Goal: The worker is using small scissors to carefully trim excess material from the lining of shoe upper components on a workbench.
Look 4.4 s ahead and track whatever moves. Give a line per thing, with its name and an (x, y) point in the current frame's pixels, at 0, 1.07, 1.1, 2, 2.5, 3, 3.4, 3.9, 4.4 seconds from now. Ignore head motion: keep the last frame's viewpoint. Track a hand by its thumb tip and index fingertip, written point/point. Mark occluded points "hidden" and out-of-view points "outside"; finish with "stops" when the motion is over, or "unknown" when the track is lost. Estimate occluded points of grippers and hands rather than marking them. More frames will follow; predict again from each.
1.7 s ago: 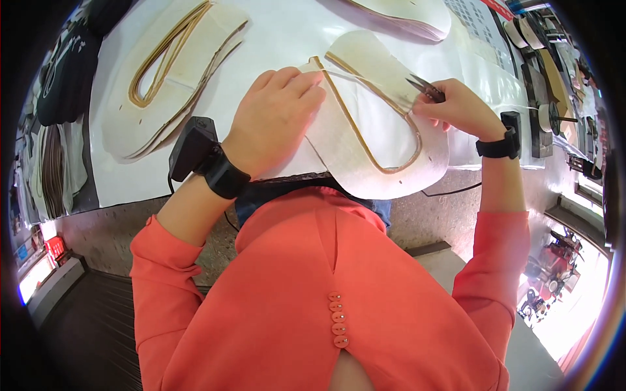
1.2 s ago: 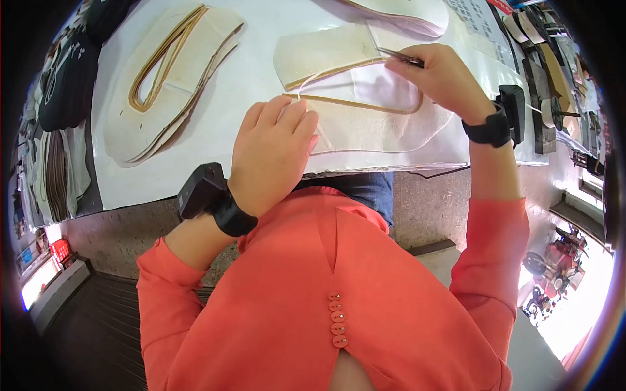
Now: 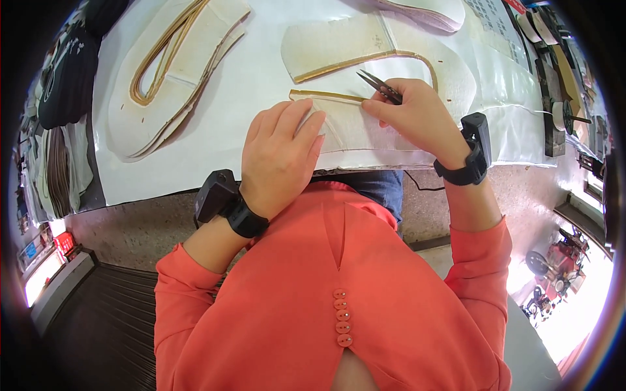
small thread snips: (381, 88) (360, 89) (360, 89) (398, 97) (415, 103) (411, 101) (413, 97) (414, 92) (418, 80)
thin white reinforcing tape: (360, 104) (348, 105) (346, 105) (381, 113) (396, 120) (394, 119) (398, 117) (404, 113) (409, 106)
right hand: (370, 104)/(381, 112) (362, 106)/(371, 108) (361, 106)/(370, 109) (393, 114)/(400, 115) (407, 122)/(413, 125) (405, 120)/(408, 122) (407, 114)/(421, 115) (415, 113)/(423, 108) (416, 103)/(423, 101)

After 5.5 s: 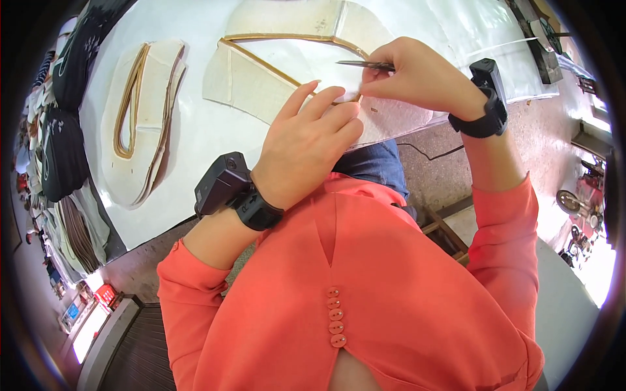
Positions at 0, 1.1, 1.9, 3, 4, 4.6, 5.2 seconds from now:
small thread snips: (369, 65) (361, 70) (378, 57) (357, 81) (345, 81) (345, 68) (347, 72)
thin white reinforcing tape: (361, 96) (355, 100) (373, 86) (358, 104) (348, 108) (348, 100) (346, 103)
left hand: (343, 133)/(355, 120) (346, 135)/(357, 123) (351, 126)/(368, 111) (308, 161)/(311, 136) (336, 148)/(342, 133) (344, 145)/(348, 128) (334, 149)/(341, 134)
right hand: (373, 86)/(380, 82) (369, 87)/(375, 82) (381, 82)/(394, 72) (366, 99)/(374, 91) (355, 104)/(364, 95) (354, 95)/(365, 83) (351, 93)/(362, 83)

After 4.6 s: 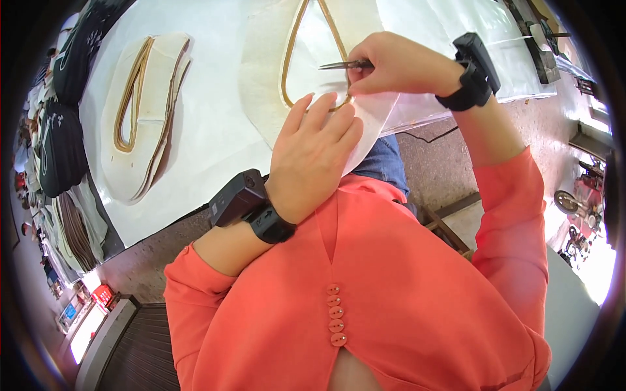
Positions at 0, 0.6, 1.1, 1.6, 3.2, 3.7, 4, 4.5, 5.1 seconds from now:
small thread snips: (348, 65) (351, 68) (354, 81) (351, 64) (357, 64) (373, 42) (362, 66) (373, 58) (367, 55)
cream shoe upper with tan edging: (315, 73) (317, 72) (321, 77) (320, 77) (317, 85) (319, 84) (313, 95) stops
thin white reinforcing tape: (351, 96) (349, 99) (349, 108) (350, 95) (352, 93) (361, 76) (355, 98) (366, 89) (362, 83)
left hand: (347, 139)/(352, 123) (338, 143)/(345, 129) (333, 148)/(337, 136) (334, 146)/(340, 133) (338, 140)/(345, 126) (339, 138)/(344, 127) (339, 144)/(344, 133) (341, 141)/(347, 130) (349, 127)/(358, 114)
right hand: (358, 91)/(368, 80) (355, 88)/(365, 80) (356, 97)/(366, 89) (358, 86)/(367, 79) (358, 87)/(372, 79) (367, 66)/(378, 62) (360, 90)/(374, 86) (374, 85)/(380, 78) (369, 78)/(381, 75)

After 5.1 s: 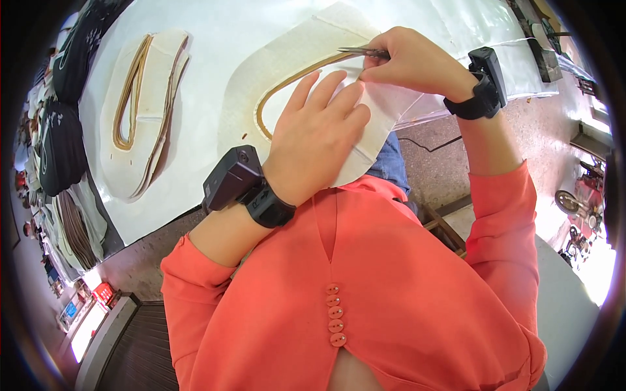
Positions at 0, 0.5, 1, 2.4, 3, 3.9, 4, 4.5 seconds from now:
small thread snips: (367, 52) (396, 33) (380, 28) (418, 100) (415, 90) (388, 111) (371, 112) (343, 96)
cream shoe upper with tan edging: (313, 93) (315, 91) (316, 91) (316, 90) (313, 91) (312, 104) (309, 103) (257, 77)
thin white reinforcing tape: (362, 80) (381, 61) (379, 58) (463, 72) (465, 66) (483, 51) stops
left hand: (349, 125)/(358, 111) (351, 114)/(360, 105) (365, 95)/(369, 86) (387, 115)/(393, 82) (390, 118)/(386, 85) (225, 109)/(222, 84) (195, 143)/(194, 123) (158, 129)/(158, 108)
right hand: (369, 75)/(381, 72) (389, 54)/(401, 53) (384, 50)/(395, 52) (422, 101)/(441, 105) (420, 89)/(436, 93) (382, 114)/(391, 105) (365, 125)/(369, 112) (334, 107)/(340, 95)

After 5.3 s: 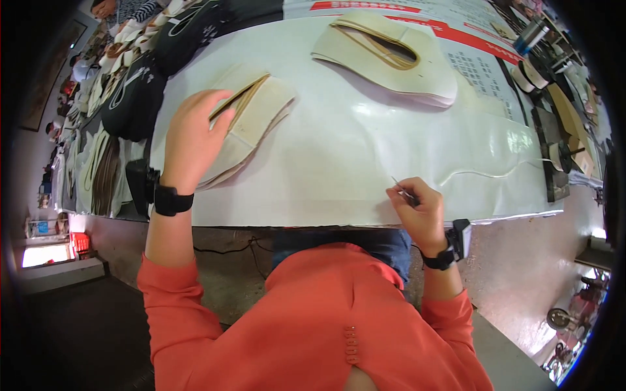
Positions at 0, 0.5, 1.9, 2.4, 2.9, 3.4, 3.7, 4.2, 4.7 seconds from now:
small thread snips: (407, 194) (396, 195) (495, 180) (465, 162) (323, 109) (342, 137) (335, 147) (334, 147) (340, 125)
cream shoe upper with tan edging: (240, 119) (228, 128) stops
cream shoe upper with tan edging: (383, 54) (390, 54) (362, 164) (353, 169) (375, 183) (365, 185) stops
thin white reinforcing tape: (489, 175) (489, 175) (489, 175) (451, 170) (305, 121) (311, 168) (310, 179) (311, 177) (314, 168)
left hand: (227, 111)/(225, 92) (403, 95)/(397, 85) (348, 229)/(357, 220) (317, 208)/(325, 180) (356, 237)/(366, 211) (310, 205)/(312, 184) (311, 205)/(310, 182) (318, 209)/(322, 186) (316, 208)/(321, 188)
right hand: (389, 191)/(395, 190) (384, 197)/(390, 190) (474, 171)/(476, 183) (463, 169)/(464, 163) (315, 116)/(322, 107) (341, 158)/(350, 155) (338, 165)/(348, 161) (338, 164)/(348, 160) (341, 149)/(353, 142)

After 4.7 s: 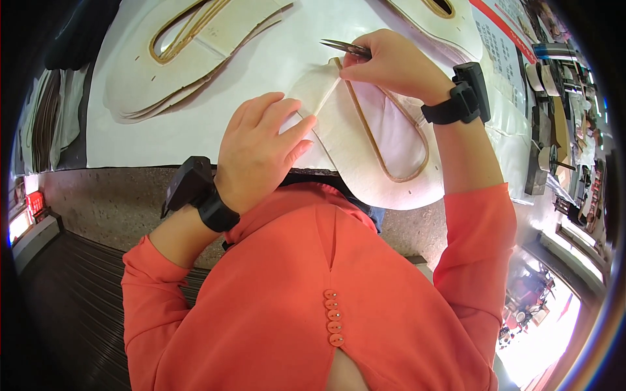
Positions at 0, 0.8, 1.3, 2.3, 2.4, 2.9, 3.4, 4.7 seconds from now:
small thread snips: (348, 48) (398, 90) (364, 153) (355, 167) (367, 168) (397, 159) (408, 138) (403, 133)
cream shoe upper with tan edging: (377, 127) (386, 124) (386, 120) (394, 114) (389, 113) (380, 111) (385, 112) (380, 111)
thin white reinforcing tape: (330, 94) (365, 82) (354, 118) (354, 119) (352, 122) (374, 137) (378, 137) (384, 141)
left hand: (299, 144)/(311, 119) (321, 112)/(329, 102) (320, 105)/(333, 97) (319, 124)/(339, 97) (315, 138)/(331, 104) (329, 158)/(353, 134) (342, 154)/(359, 136) (359, 165)/(375, 155)
right hand: (344, 75)/(358, 70) (396, 94)/(389, 86) (370, 153)/(364, 132) (369, 178)/(371, 132) (384, 178)/(379, 132) (401, 161)/(404, 153) (397, 148)/(398, 146) (396, 143)/(406, 149)

